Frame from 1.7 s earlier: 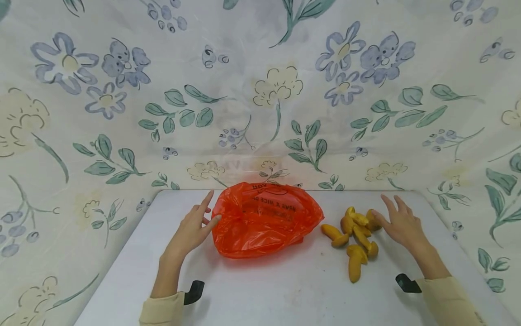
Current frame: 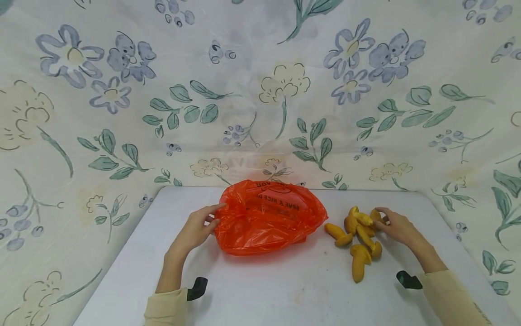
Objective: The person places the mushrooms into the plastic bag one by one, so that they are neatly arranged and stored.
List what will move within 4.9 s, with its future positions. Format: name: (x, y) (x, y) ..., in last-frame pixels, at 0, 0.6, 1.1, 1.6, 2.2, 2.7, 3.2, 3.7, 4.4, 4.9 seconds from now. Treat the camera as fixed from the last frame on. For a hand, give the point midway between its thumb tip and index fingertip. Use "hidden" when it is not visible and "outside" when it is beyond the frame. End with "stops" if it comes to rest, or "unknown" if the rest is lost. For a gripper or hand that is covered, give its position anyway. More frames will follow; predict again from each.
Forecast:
yellow mushroom with brown cap: (376, 218) (377, 218) (377, 219) (377, 218) (379, 215) (383, 209) (382, 203) (377, 197) (361, 188) (349, 184)
right hand: (359, 216) (359, 218) (359, 218) (358, 219) (361, 216) (364, 210) (362, 203) (358, 198) (341, 192) (329, 189)

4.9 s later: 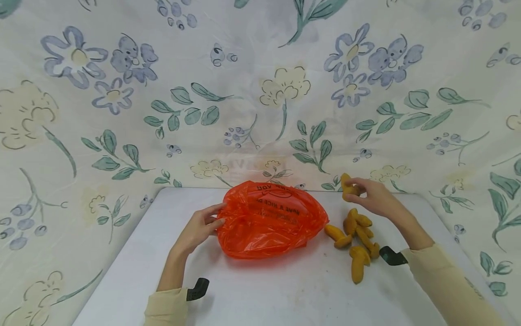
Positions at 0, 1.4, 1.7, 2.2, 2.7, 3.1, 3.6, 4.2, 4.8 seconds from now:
yellow mushroom with brown cap: (348, 186) (314, 184) (304, 188) (292, 197) (283, 205) (278, 210) (272, 211) stops
right hand: (329, 190) (297, 188) (289, 193) (277, 202) (268, 210) (263, 213) (256, 213) stops

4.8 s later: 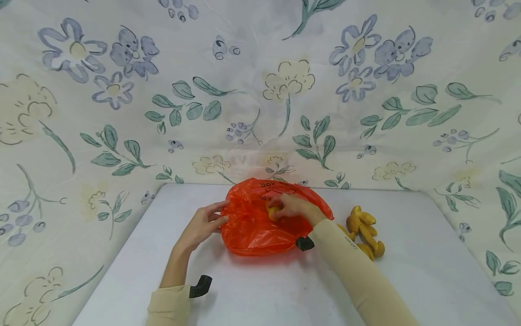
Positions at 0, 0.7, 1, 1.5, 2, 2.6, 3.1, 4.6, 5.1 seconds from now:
right hand: (256, 211) (257, 207) (257, 204) (258, 203) (267, 205) (285, 211) (304, 217) (348, 214) (350, 216)

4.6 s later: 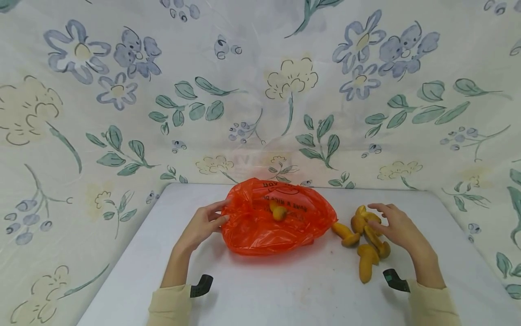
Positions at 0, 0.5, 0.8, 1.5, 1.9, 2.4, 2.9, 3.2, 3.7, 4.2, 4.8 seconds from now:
slender yellow mushroom: (369, 216) (369, 216) (369, 216) (371, 217) (371, 217) (374, 216) (376, 215) (379, 213) (377, 210) (370, 209) (362, 208)
right hand: (352, 214) (354, 216) (355, 218) (359, 219) (359, 220) (361, 218) (364, 217) (368, 215) (366, 211) (360, 209) (353, 208)

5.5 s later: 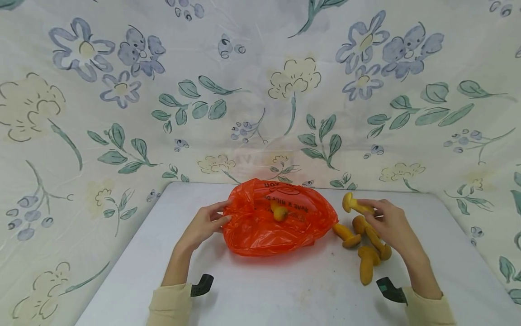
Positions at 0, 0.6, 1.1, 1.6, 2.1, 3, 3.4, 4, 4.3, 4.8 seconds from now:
slender yellow mushroom: (356, 206) (349, 204) (342, 205) (333, 206) (318, 203) (293, 201) (283, 204) (274, 204) (272, 205) (269, 205)
right hand: (346, 207) (341, 206) (333, 208) (323, 208) (309, 206) (284, 201) (275, 203) (263, 203) (261, 204) (257, 203)

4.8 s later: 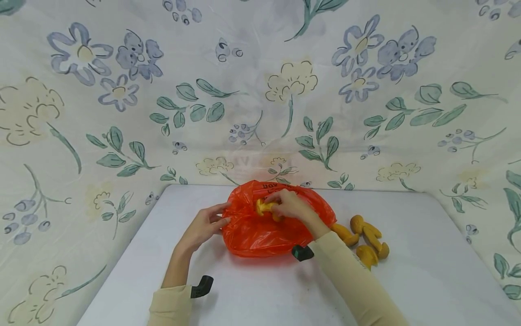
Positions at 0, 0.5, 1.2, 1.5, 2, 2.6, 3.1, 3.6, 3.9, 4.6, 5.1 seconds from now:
right hand: (254, 206) (252, 208) (254, 204) (257, 202) (257, 202) (260, 202) (270, 203) (281, 206) (290, 206) (311, 212) (324, 216)

